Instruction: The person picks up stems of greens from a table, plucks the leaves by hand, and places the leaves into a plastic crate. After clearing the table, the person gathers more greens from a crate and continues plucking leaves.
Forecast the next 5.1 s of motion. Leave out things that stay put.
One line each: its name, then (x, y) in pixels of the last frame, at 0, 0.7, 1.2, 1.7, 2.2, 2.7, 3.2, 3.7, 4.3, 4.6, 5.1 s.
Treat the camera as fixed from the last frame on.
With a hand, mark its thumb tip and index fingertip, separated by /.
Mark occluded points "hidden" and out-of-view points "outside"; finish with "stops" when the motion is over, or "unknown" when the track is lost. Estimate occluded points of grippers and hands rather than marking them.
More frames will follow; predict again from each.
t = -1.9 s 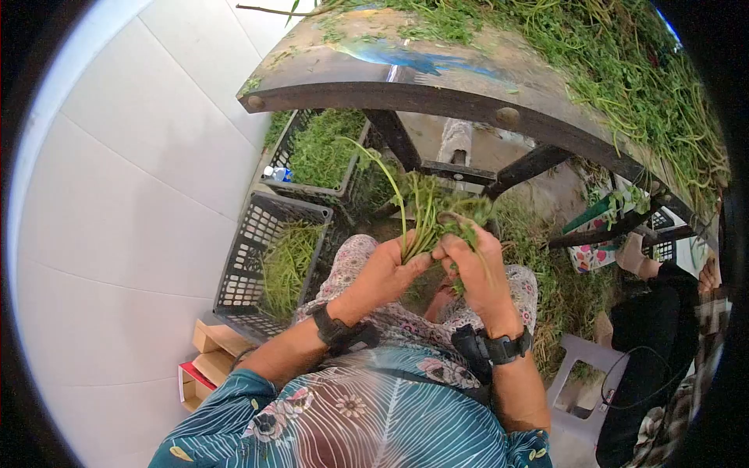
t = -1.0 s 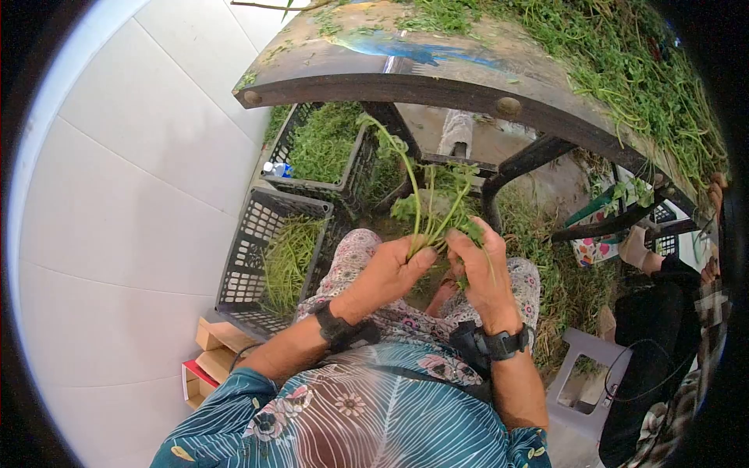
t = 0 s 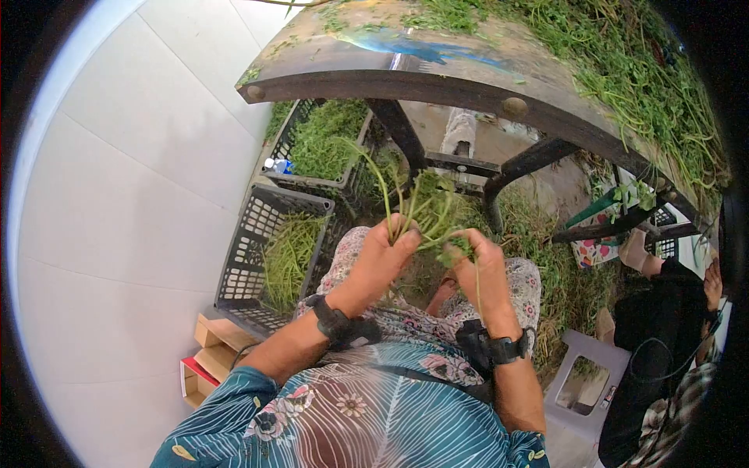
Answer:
bunch of leafy green stems: (421, 215) (421, 219) (435, 218) (435, 234) (440, 237) (444, 252) (455, 255) (423, 226) (351, 224) (410, 225) (381, 211)
left hand: (417, 232)/(418, 236) (422, 246)/(420, 244) (433, 256)/(428, 252) (429, 250)/(425, 250) (430, 248)/(432, 250) (433, 273)/(441, 267) (440, 267)/(442, 263) (406, 209)/(422, 216) (338, 186)/(347, 195) (409, 212)/(423, 215) (402, 213)/(402, 227)
right hand: (450, 250)/(454, 239) (442, 254)/(445, 239) (475, 238)/(473, 226) (508, 227)/(506, 220) (481, 245)/(474, 228) (446, 266)/(445, 243) (501, 221)/(502, 214) (445, 261)/(451, 250) (563, 236)/(561, 232) (441, 265)/(447, 254) (454, 253)/(455, 241)

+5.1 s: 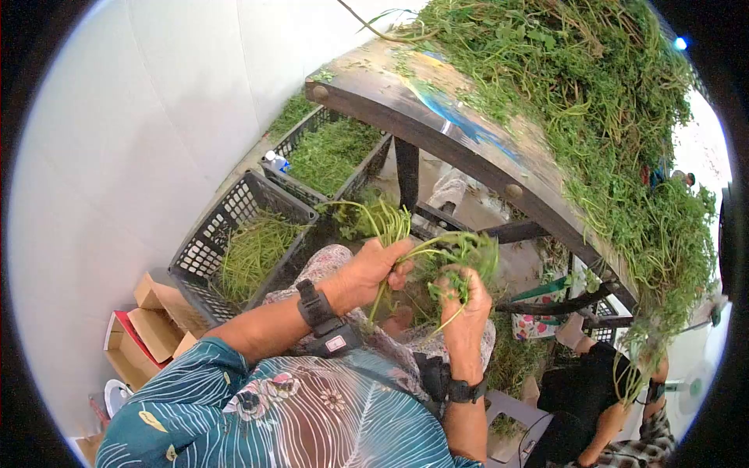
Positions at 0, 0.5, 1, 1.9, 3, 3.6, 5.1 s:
bunch of leafy green stems: (396, 234) (409, 244) (421, 252) (374, 245) (381, 232) (384, 233) (373, 234)
left hand: (412, 241)/(408, 252) (426, 273)/(420, 279) (432, 281)/(424, 287) (389, 253)/(383, 269) (392, 252)/(396, 259) (388, 240)/(391, 246) (379, 246)/(377, 252)
right hand: (444, 282)/(446, 273) (439, 282)/(448, 259) (444, 289)/(444, 278) (434, 252)/(430, 253) (420, 232)/(414, 234) (401, 247)/(395, 247) (400, 249)/(399, 240)

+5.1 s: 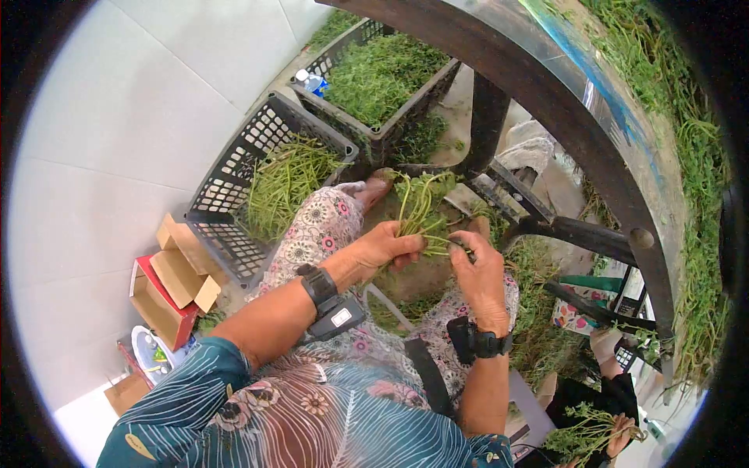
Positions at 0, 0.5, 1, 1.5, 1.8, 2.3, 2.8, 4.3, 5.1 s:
bunch of leafy green stems: (419, 220) (425, 230) (427, 231) (429, 230) (428, 232) (422, 230) (420, 224) (503, 371) (422, 428)
left hand: (424, 241)/(421, 246) (425, 257)/(423, 260) (424, 248)/(424, 249) (424, 249)/(422, 253) (423, 251)/(417, 257) (416, 235)/(403, 243) (408, 222)/(397, 235) (474, 461)/(498, 442) outside
right hand: (455, 253)/(456, 236) (449, 254)/(450, 246) (453, 247)/(451, 241) (460, 247)/(460, 240) (489, 252)/(495, 238) (458, 264)/(460, 254) (503, 253)/(500, 246) (559, 373)/(567, 350) (521, 445)/(539, 422)

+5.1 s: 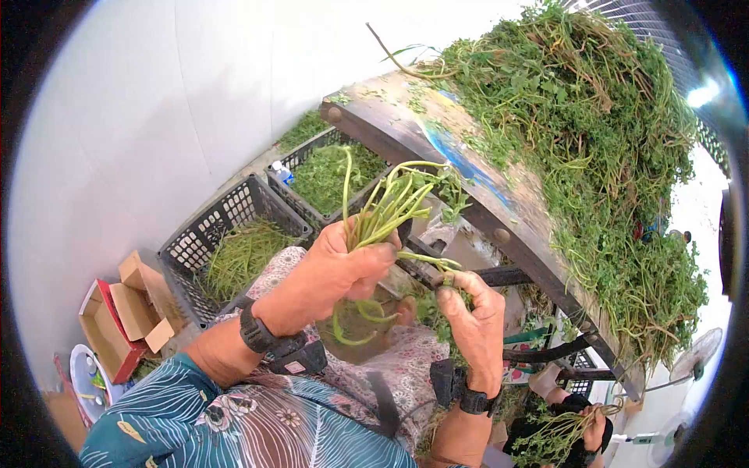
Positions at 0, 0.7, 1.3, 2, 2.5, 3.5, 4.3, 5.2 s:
bunch of leafy green stems: (384, 218) (426, 272) (342, 280) (343, 264) (366, 289) (380, 290) (366, 297) (349, 283)
left hand: (393, 251)/(395, 247) (410, 281)/(421, 292) (344, 275)/(342, 285) (345, 267)/(349, 274) (369, 283)/(378, 287) (377, 306)/(382, 304) (357, 271)/(361, 277) (347, 284)/(346, 291)
right hand: (443, 295)/(445, 278) (528, 284)/(520, 279) (423, 304)/(418, 309) (373, 283)/(365, 286) (403, 292)/(395, 286) (392, 308)/(387, 301) (407, 305)/(401, 308) (411, 313)/(407, 314)

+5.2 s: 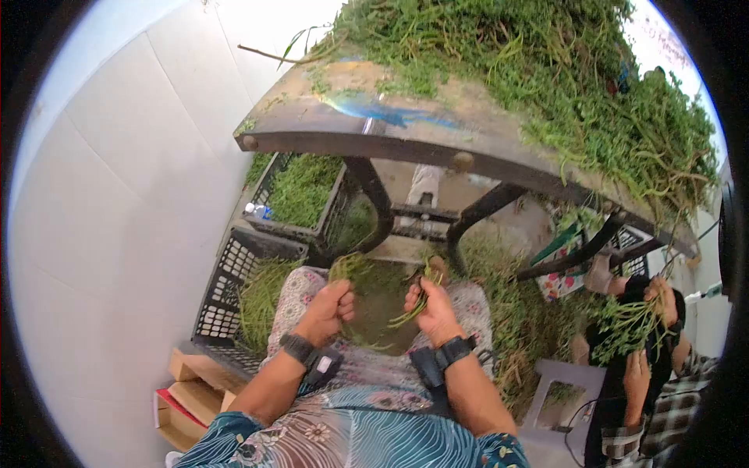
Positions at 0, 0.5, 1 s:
bunch of leafy green stems: (349, 281) (343, 291) (336, 299)
right hand: (423, 278)/(420, 282) (432, 282)/(425, 287) (444, 286)/(433, 295)

